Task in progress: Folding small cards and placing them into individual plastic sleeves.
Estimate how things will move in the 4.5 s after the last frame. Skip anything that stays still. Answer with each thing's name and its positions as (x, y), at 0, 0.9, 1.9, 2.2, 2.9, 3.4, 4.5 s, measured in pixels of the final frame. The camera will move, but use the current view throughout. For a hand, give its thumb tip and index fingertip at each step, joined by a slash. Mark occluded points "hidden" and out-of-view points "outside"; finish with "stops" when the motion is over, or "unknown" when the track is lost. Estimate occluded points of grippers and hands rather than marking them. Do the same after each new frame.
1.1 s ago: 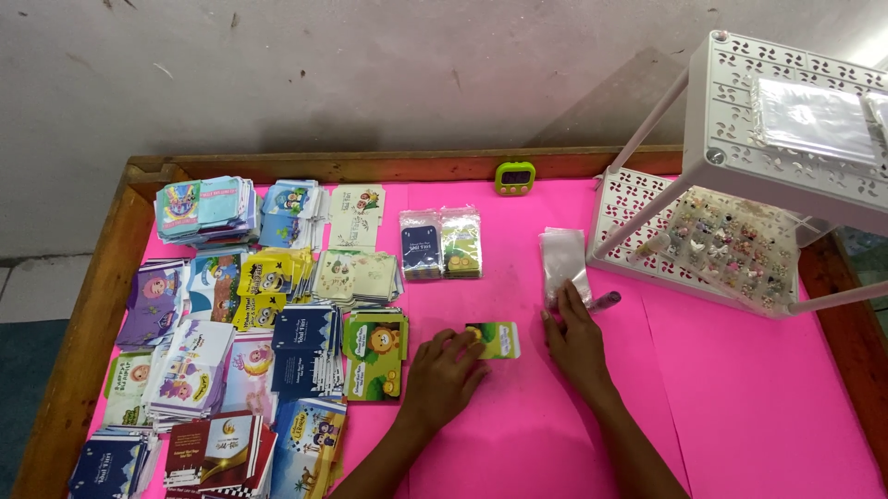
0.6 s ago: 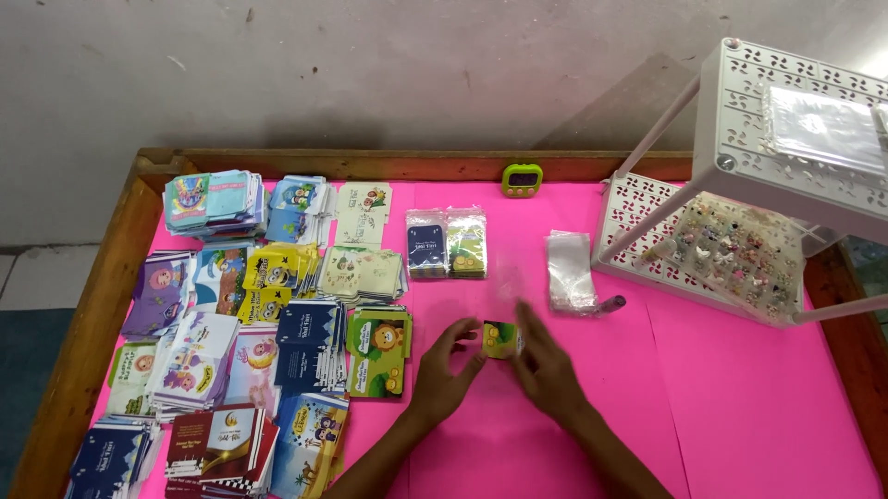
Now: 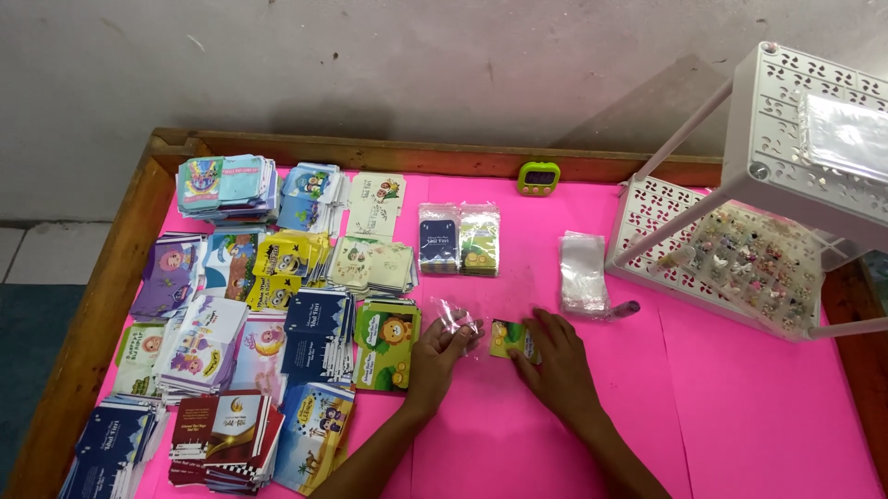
green lion card: (513, 341) (504, 343) (482, 340) (488, 333) (487, 330) (492, 335) (502, 329)
clear plastic sleeve: (457, 324) (454, 325) (466, 327) (471, 336) (489, 347) (512, 351) (523, 345)
left hand: (468, 331)/(469, 314) (467, 326)/(466, 307) (486, 344)/(482, 345) (474, 335)/(476, 330) (480, 339)/(483, 336) (490, 350)/(491, 341) (473, 336)/(474, 328)
right hand: (512, 353)/(523, 322) (519, 348)/(523, 331) (508, 360)/(507, 351) (517, 354)/(515, 342) (511, 359)/(509, 343) (515, 360)/(515, 343) (519, 351)/(526, 342)

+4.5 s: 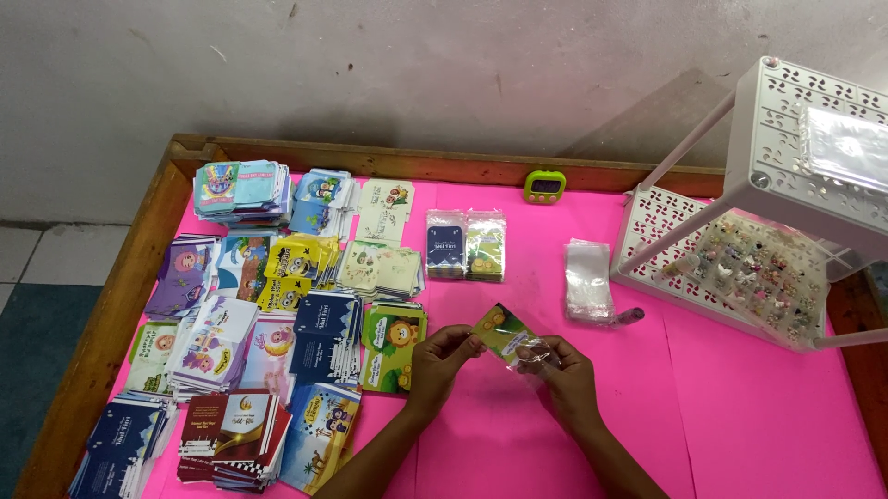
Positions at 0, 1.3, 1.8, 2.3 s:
green lion card: (505, 335) (504, 338) (495, 343) (515, 353)
clear plastic sleeve: (526, 351) (515, 338) (496, 339) (519, 344)
left hand: (476, 342)/(478, 333) (478, 343)/(476, 336) (509, 369)/(501, 346) (517, 384)/(512, 366)
right hand: (522, 357)/(529, 348) (559, 335)/(546, 317) (511, 368)/(505, 361) (539, 348)/(537, 344)

